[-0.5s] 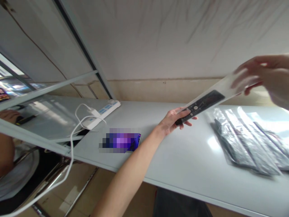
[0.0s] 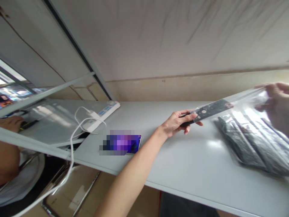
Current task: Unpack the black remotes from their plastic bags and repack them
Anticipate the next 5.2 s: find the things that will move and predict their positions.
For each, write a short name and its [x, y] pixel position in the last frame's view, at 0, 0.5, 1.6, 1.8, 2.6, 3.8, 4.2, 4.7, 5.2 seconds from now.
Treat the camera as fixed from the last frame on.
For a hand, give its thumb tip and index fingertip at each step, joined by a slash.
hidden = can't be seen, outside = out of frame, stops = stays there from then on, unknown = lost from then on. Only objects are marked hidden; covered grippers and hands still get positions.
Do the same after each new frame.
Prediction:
black remote control: [205, 112] [187, 116] [195, 147] stops
clear plastic bag: [233, 102] hidden [191, 111] [186, 112] [196, 111] [193, 109] [186, 113] stops
left hand: [200, 115]/[204, 116] [201, 128]/[198, 118] [193, 126]/[194, 124] [194, 125]/[197, 127] [177, 111]/[188, 97] [164, 108]/[171, 102] [162, 111]/[171, 100] [175, 116]/[179, 109] [184, 116]/[184, 110]

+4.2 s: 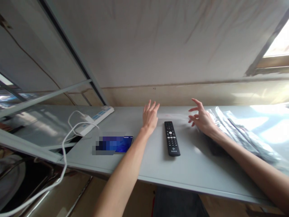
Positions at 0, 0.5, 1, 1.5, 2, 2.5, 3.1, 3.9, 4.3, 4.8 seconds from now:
black remote control: [172, 139] [172, 139] [172, 139] [172, 140] [168, 141] [156, 139] [153, 137] stops
black remote control: [213, 142] [213, 142] [213, 142] [213, 142] [213, 142] [213, 142] [213, 142] [213, 142] [208, 135] [210, 131]
clear plastic bag: [212, 140] [212, 140] [212, 140] [212, 140] [212, 140] [212, 140] [212, 140] [212, 140] [212, 135] [213, 130]
left hand: [151, 115]/[159, 105] [162, 119]/[166, 113] [169, 119]/[170, 114] [175, 125]/[178, 118] [180, 131]/[180, 118] [164, 130]/[173, 117] [167, 128]/[170, 117] [173, 128]/[170, 118] [175, 124]/[174, 116] [174, 121]/[177, 115]
right hand: [189, 116]/[191, 101] [182, 123]/[174, 117] [176, 130]/[172, 121] [179, 129]/[174, 121] [181, 129]/[175, 122] [181, 128]/[177, 119] [183, 127]/[177, 121] unknown

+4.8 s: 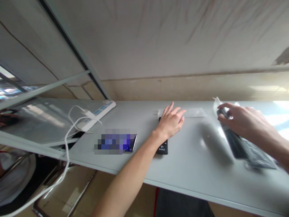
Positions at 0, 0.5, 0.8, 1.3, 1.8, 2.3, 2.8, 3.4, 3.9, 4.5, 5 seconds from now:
black remote control: [232, 134] [198, 120] [188, 107] [192, 107] [210, 101] [196, 97] [155, 100] [149, 98] [154, 97] [154, 95] [146, 94]
clear plastic bag: [229, 129] [202, 111] [183, 98] [186, 107] [204, 101] [209, 80] [220, 83] [192, 107] [191, 110] [189, 110] [180, 109]
left hand: [183, 117]/[186, 111] [208, 120]/[201, 123] [196, 110]/[191, 109] [179, 102]/[175, 104] [177, 99]/[182, 101] [187, 107]/[188, 106] [172, 101]/[166, 105] [163, 94]/[162, 101] [173, 103]/[164, 105] [165, 102]/[161, 102] [155, 103]/[152, 102]
right hand: [219, 116]/[218, 110] [206, 116]/[218, 97] [194, 121]/[189, 119] [208, 112]/[206, 97] [236, 91]/[227, 94] [231, 36]/[218, 46] [237, 90]/[238, 95] [214, 104]/[223, 100] [213, 102]/[212, 105] [210, 102]/[213, 100] [202, 106]/[209, 95]

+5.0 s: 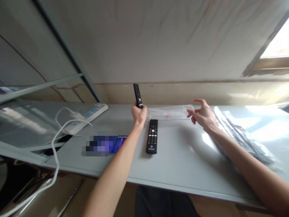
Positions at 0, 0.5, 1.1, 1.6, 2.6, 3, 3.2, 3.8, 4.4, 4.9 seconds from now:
black remote control: [138, 98] [151, 99] [149, 104] [170, 111] [169, 133] [168, 137] [168, 139] [162, 142] [163, 139] [163, 139]
left hand: [146, 106]/[143, 105] [158, 104]/[158, 107] [157, 108]/[158, 111] [185, 121]/[183, 129] [165, 121]/[163, 127] [167, 120]/[164, 126] [170, 120]/[165, 126] [169, 124]/[165, 126] [167, 122]/[166, 127] [167, 122]/[166, 126]

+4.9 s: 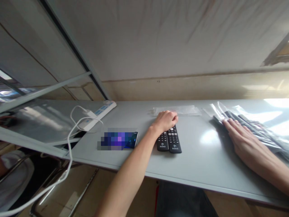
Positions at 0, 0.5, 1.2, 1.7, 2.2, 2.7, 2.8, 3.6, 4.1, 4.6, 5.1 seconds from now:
black remote control: [230, 130] [228, 130] [185, 110] [193, 102] [198, 86] [171, 94] [163, 94] [153, 96] [159, 97] [159, 100] [160, 101]
clear plastic bag: [227, 126] [225, 126] [178, 106] [188, 102] [205, 78] [203, 87] [203, 88] [184, 105] [183, 107] [181, 110] [177, 110]
left hand: [176, 117]/[175, 122] [175, 117]/[174, 122] [178, 99]/[176, 105] [173, 98]/[175, 97] [176, 102]/[178, 100] [173, 100]/[171, 102] [168, 98]/[165, 99] [158, 96]/[158, 94] [166, 97]/[164, 96] [166, 99]/[162, 99] [167, 101]/[164, 102]
right hand: [231, 135]/[223, 121] [230, 138]/[221, 121] [189, 118]/[185, 102] [212, 96]/[206, 103] [223, 48]/[212, 63] unknown

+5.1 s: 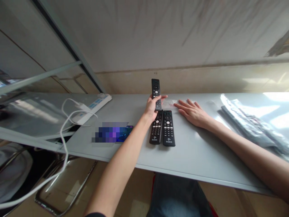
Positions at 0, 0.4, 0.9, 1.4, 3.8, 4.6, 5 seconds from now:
black remote control: [156, 94] [186, 101] [187, 123] [180, 127] stops
black remote in plastic bag: [257, 124] [257, 124] [257, 124] [257, 124] [278, 119] [187, 105] [186, 109]
left hand: [163, 94]/[160, 95] [190, 108]/[185, 109] [172, 115]/[169, 120] [172, 103]/[165, 114] [168, 102]/[163, 113] [182, 101]/[174, 105] [182, 103]/[174, 99]
right hand: [179, 110]/[174, 104] [186, 101]/[182, 106] [181, 115]/[190, 122] [178, 120]/[191, 132] [257, 103]/[266, 101] [187, 114]/[189, 100] [183, 115]/[184, 101]

